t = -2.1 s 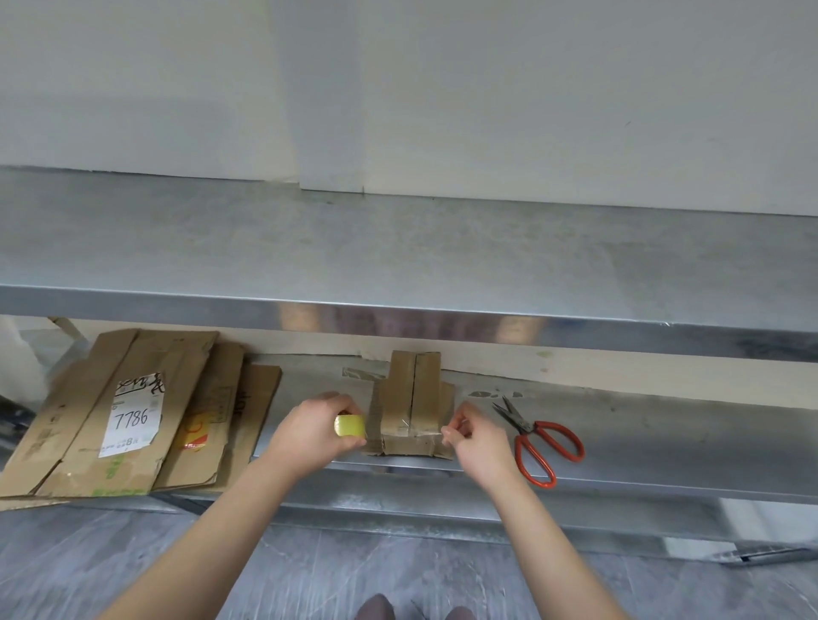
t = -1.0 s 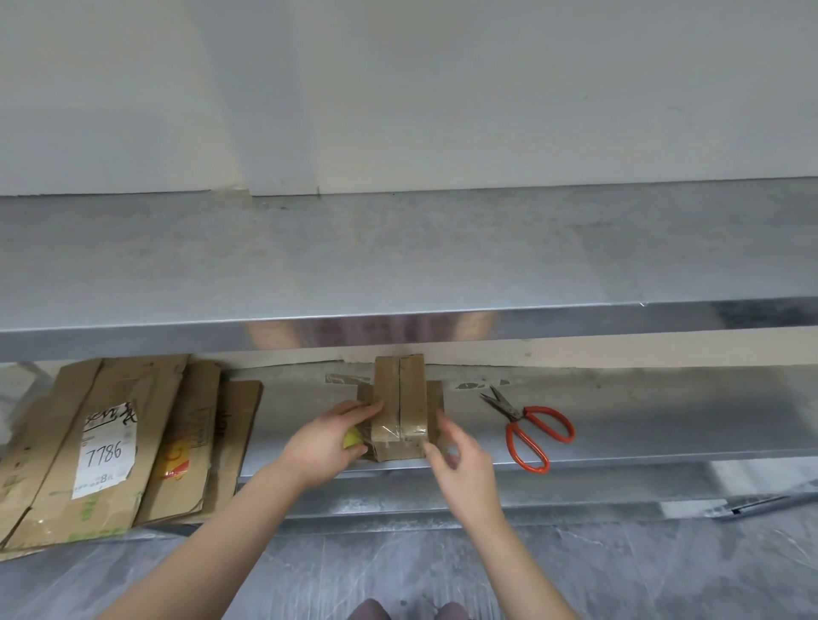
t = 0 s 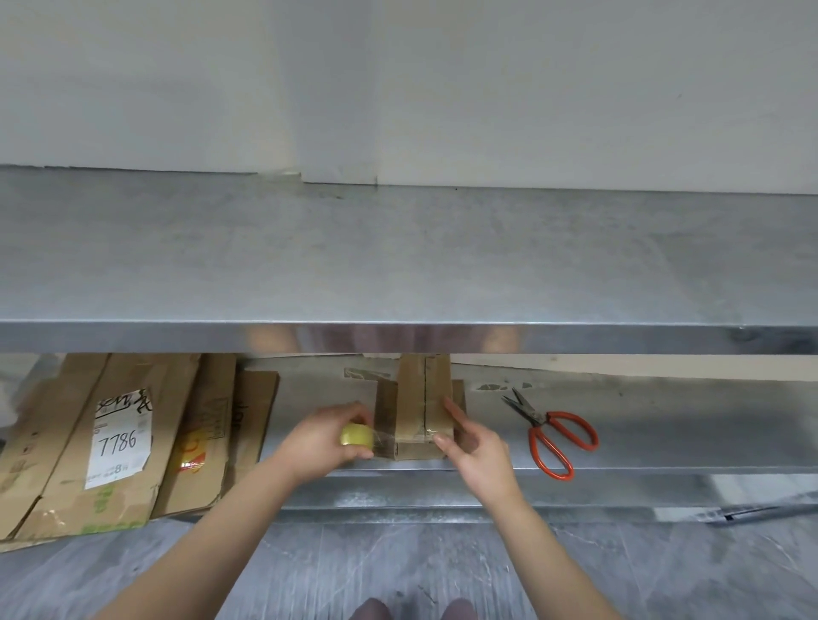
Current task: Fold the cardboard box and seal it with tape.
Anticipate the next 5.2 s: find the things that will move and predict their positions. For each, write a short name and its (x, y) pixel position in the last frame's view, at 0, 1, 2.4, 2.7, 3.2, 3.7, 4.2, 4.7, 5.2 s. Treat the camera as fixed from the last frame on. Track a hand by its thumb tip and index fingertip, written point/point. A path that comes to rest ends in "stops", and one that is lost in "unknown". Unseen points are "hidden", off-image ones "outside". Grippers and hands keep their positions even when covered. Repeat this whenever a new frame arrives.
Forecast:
yellow tape roll: (357, 437) (360, 441) (340, 448) (342, 449) (343, 455) (345, 449) (343, 442) stops
red-handled scissors: (550, 431) (543, 428) (381, 512) (385, 514) (379, 521) (388, 513) (413, 521) (521, 458) (475, 553)
left hand: (374, 450)/(370, 423) (373, 449)/(368, 420) (353, 454)/(354, 430) (355, 457)/(355, 433) (353, 462)/(356, 437) (357, 459)/(358, 437) (353, 448)/(353, 426) (353, 444)/(353, 424) (347, 446)/(348, 424)
right hand: (433, 437)/(441, 399) (566, 478)/(574, 458) (375, 518)/(377, 514) (383, 521)/(380, 522) (373, 515)/(373, 522) (387, 500)/(387, 513) (409, 521)/(423, 502) (513, 463)/(533, 451) (459, 547)/(470, 532)

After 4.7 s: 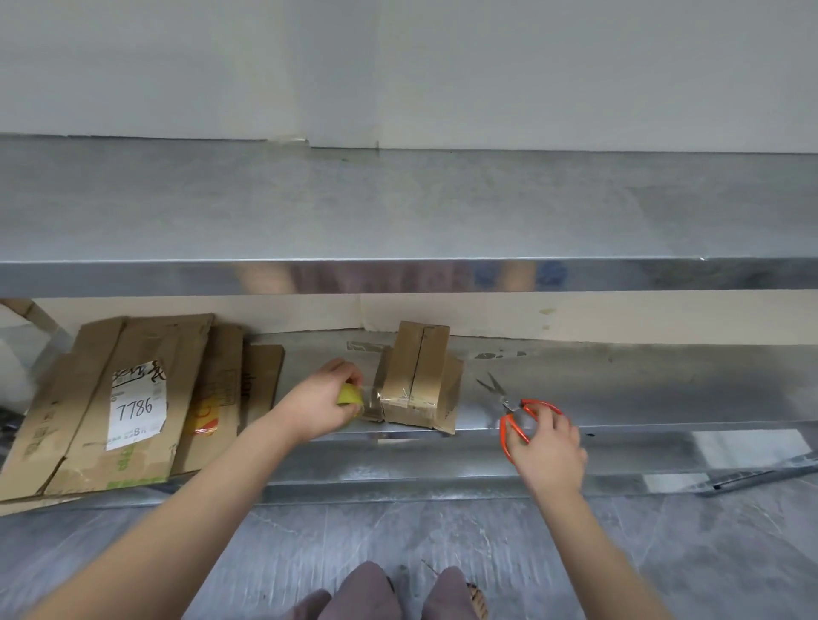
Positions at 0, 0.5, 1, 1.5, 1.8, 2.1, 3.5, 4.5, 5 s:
yellow tape roll: (349, 398) (345, 399) (339, 405) (340, 404) (342, 405) (345, 401) (336, 418) stops
red-handled scissors: (516, 415) (474, 494) (382, 477) (380, 471) (382, 471) (414, 480) (516, 393) stops
left hand: (359, 403)/(358, 385) (353, 404)/(354, 385) (349, 406)/(353, 388) (351, 405)/(353, 385) (352, 408)/(353, 391) (355, 401)/(354, 382) (352, 413)/(352, 393) (349, 410)/(349, 387) (344, 431)/(343, 406)
right hand: (509, 420)/(527, 410) (460, 490)/(469, 479) (375, 478)/(370, 488) (374, 468)/(364, 475) (374, 464)/(373, 474) (396, 495)/(418, 472) (390, 401)/(415, 368) (408, 396)/(434, 351) (349, 431)/(356, 414)

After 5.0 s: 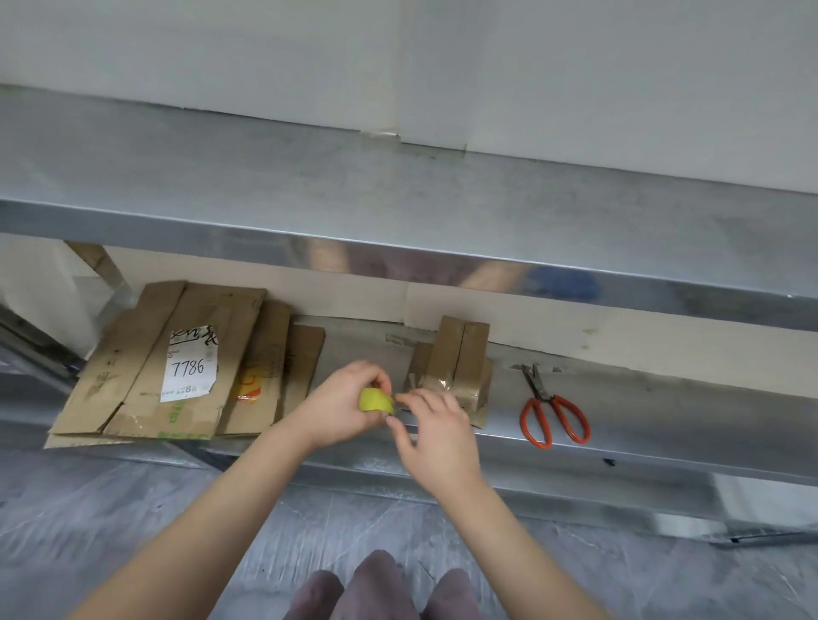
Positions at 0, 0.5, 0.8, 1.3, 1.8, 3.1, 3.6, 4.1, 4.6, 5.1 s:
yellow tape roll: (374, 401) (355, 425) (336, 396) (322, 377) (329, 382) stops
left hand: (385, 417)/(387, 393) (364, 446)/(372, 393) (357, 430)/(348, 379) (334, 422)/(314, 405) (324, 415)/(327, 400) (437, 402)/(430, 373) (434, 398)/(447, 369) (432, 395)/(443, 377) (447, 399)/(432, 328) (434, 386)/(418, 331)
right hand: (391, 417)/(397, 403) (385, 416)/(384, 419) (375, 433)/(374, 438) (375, 406)/(369, 409) (367, 403)/(370, 405) (467, 414)/(476, 392) (465, 415)/(472, 384) (466, 401)/(473, 381) (472, 401)/(495, 380) (460, 399)/(485, 370)

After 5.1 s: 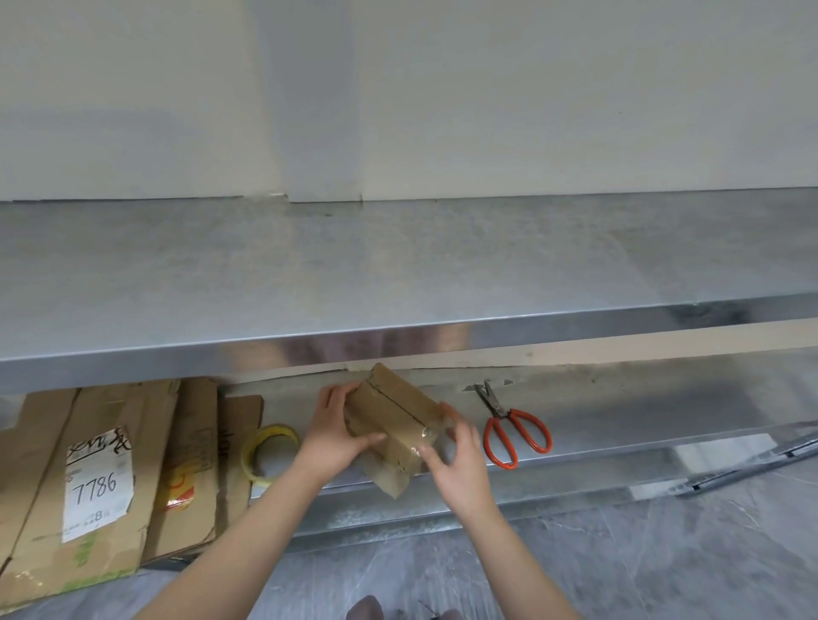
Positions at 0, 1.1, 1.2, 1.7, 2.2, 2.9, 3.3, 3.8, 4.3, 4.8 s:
small cardboard box: (395, 418) (401, 426) (403, 425) (394, 439) (401, 425) (408, 414) stops
yellow tape roll: (272, 455) (272, 455) (272, 455) (272, 455) (272, 455) (272, 455) (271, 455) (274, 473) (323, 475) (341, 488)
left hand: (389, 437)/(361, 381) (396, 474)/(385, 423) (396, 467)/(387, 419) (320, 493)/(317, 451) (261, 502)/(262, 468) (270, 499)/(271, 468) (263, 493)/(276, 464) (270, 500)/(283, 466) (346, 486)/(341, 457) (360, 473)/(360, 450)
right hand: (418, 445)/(438, 407) (418, 464)/(430, 424) (428, 455)/(433, 420) (416, 491)/(414, 444) (400, 479)/(377, 443) (296, 500)/(307, 464) (309, 471)/(310, 469) (326, 477)/(326, 477) (397, 467)/(400, 474) (436, 444)/(436, 450)

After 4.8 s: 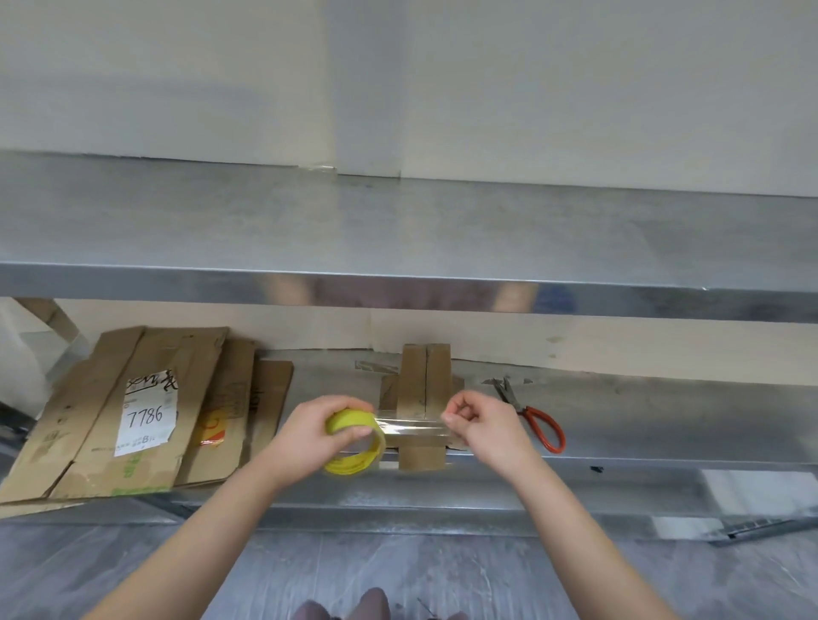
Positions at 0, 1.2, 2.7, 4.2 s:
yellow tape roll: (353, 442) (374, 412) (357, 404) (352, 418)
left hand: (372, 430)/(374, 410) (387, 418)/(393, 376) (372, 408)/(368, 389) (370, 425)/(366, 409)
right hand: (446, 416)/(445, 420) (452, 408)/(455, 408) (426, 400)/(434, 375) (526, 482)/(538, 460)

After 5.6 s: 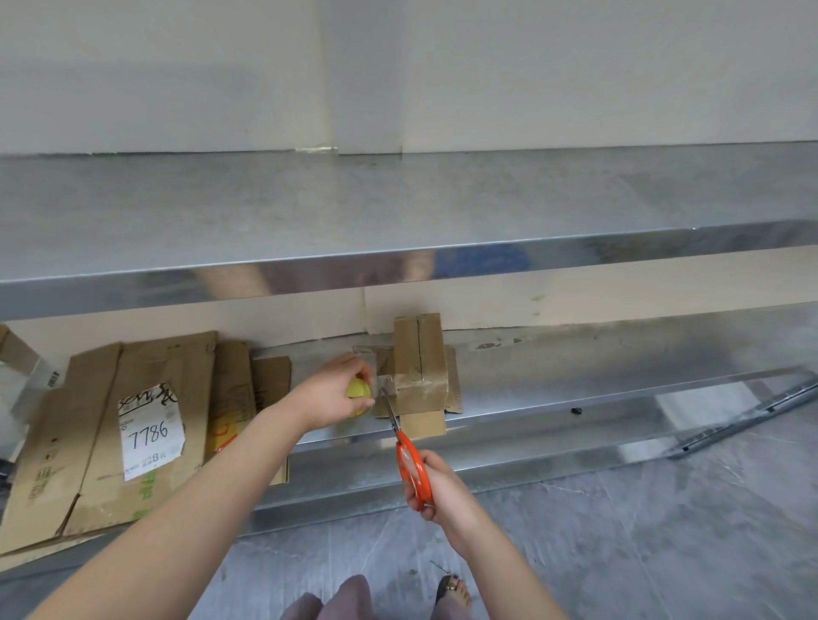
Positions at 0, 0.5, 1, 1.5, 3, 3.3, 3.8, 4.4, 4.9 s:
yellow tape roll: (359, 394) (359, 395) (363, 395) (362, 406) (340, 387) (354, 401) (339, 423) (316, 400) (312, 413)
red-handled scissors: (406, 454) (405, 455) (506, 446) (512, 376) stops
left hand: (373, 398)/(369, 378) (373, 403)/(371, 386) (377, 399)/(373, 384) (377, 410)/(372, 393) (354, 395)/(351, 380) (372, 413)/(364, 392) (355, 424)/(357, 408) (337, 435)/(334, 380) (320, 458)/(327, 415)
right hand: (401, 455)/(400, 468) (393, 458)/(409, 465) (498, 453)/(508, 431) (506, 400)/(520, 375) (442, 371)/(428, 347) (425, 386)/(433, 364) (354, 420)/(361, 423) (354, 428)/(360, 440) (349, 426)/(361, 420)

